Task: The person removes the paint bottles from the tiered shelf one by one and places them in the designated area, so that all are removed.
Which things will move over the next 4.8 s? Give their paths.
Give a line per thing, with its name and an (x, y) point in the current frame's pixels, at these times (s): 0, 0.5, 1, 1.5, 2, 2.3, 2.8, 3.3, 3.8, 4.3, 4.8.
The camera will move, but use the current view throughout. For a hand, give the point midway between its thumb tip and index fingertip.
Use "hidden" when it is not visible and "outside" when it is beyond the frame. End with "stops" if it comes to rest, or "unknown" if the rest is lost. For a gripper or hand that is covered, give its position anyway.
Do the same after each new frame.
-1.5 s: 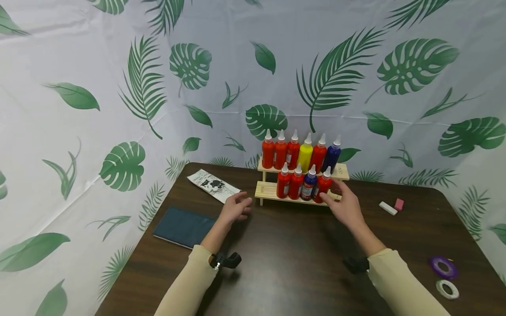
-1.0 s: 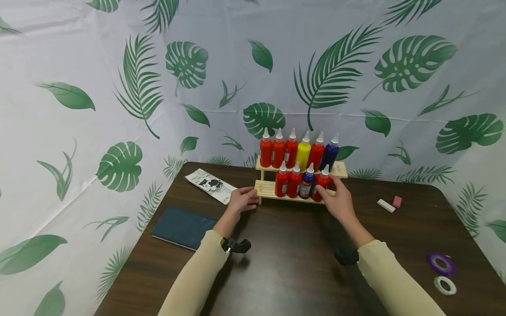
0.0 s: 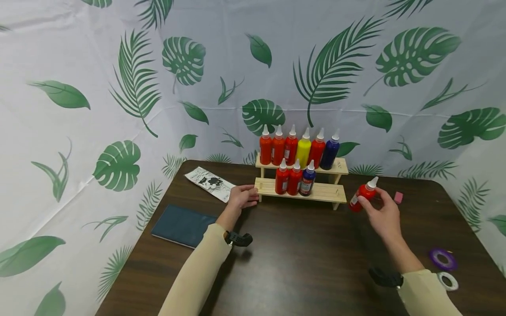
red paint bottle: (363, 196) (364, 208) stops
blue paint bottle with label: (307, 180) (307, 180) (307, 180) (307, 180) (308, 178) (308, 179) (319, 188) (364, 221) (375, 223) stops
right hand: (367, 192) (368, 203) (372, 199) (353, 178) (313, 174) (311, 174) (323, 183) (368, 217) (381, 219) (386, 213) (337, 192)

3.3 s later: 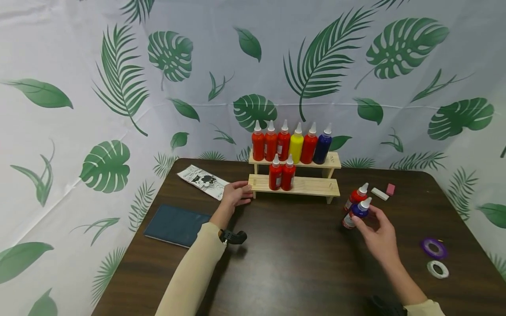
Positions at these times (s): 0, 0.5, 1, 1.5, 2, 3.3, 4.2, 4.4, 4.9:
blue paint bottle with label: (357, 214) (368, 217) stops
red paint bottle: (288, 175) (288, 175) (288, 175) (288, 175) (288, 174) (354, 232) (375, 235) stops
right hand: (361, 210) (373, 212) (378, 206) (329, 187) (291, 170) (358, 228) (386, 228) (391, 221) (309, 186)

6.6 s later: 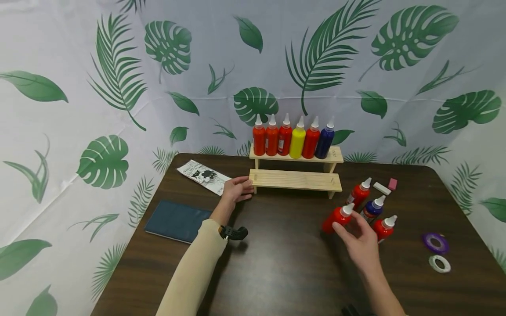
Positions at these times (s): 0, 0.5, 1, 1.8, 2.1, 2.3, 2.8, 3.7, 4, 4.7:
red paint bottle: (338, 219) (396, 257) (393, 254) (394, 250) stops
dark blue paint bottle: (325, 140) (325, 140) (325, 140) (325, 140) (325, 140) (325, 139) (327, 143) (334, 194) stops
right hand: (340, 215) (399, 251) (399, 250) (377, 196) (339, 150) (334, 137) (333, 138) (339, 190) (340, 190) (341, 170)

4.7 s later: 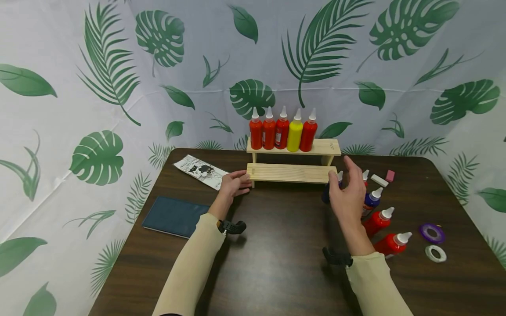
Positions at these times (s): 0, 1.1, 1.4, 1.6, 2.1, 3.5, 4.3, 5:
red paint bottle: (308, 133) (309, 133) (316, 133) (320, 146) (336, 197) (343, 202) (340, 195) (340, 195)
right hand: (339, 163) (313, 130) (320, 130) (323, 143) (341, 194) (353, 192) (305, 133) (299, 134)

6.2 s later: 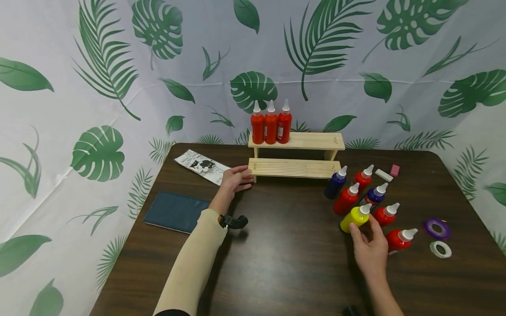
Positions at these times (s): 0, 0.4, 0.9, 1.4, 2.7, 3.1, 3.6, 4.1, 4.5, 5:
red paint bottle: (284, 124) (284, 124) (284, 124) (284, 124) (285, 126) (290, 163) (342, 231) (365, 239) (363, 238) (364, 235)
right hand: (360, 216) (361, 215) (364, 212) (354, 181) (287, 121) (294, 158) (346, 228) (371, 236) (371, 233) (375, 214)

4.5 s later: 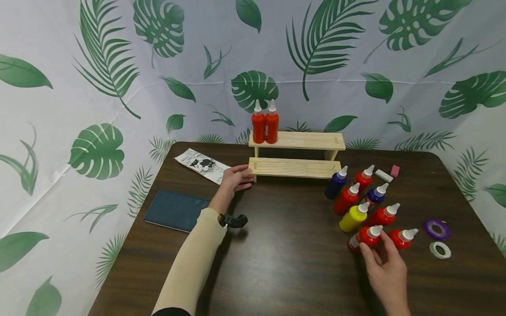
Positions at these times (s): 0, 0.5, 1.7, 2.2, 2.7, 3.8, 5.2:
orange-red paint bottle: (271, 124) (271, 124) (272, 123) (279, 136) (313, 186) (321, 191) (327, 182)
right hand: (372, 233) (376, 214) (274, 120) (282, 132) (316, 180) (328, 180) (264, 121)

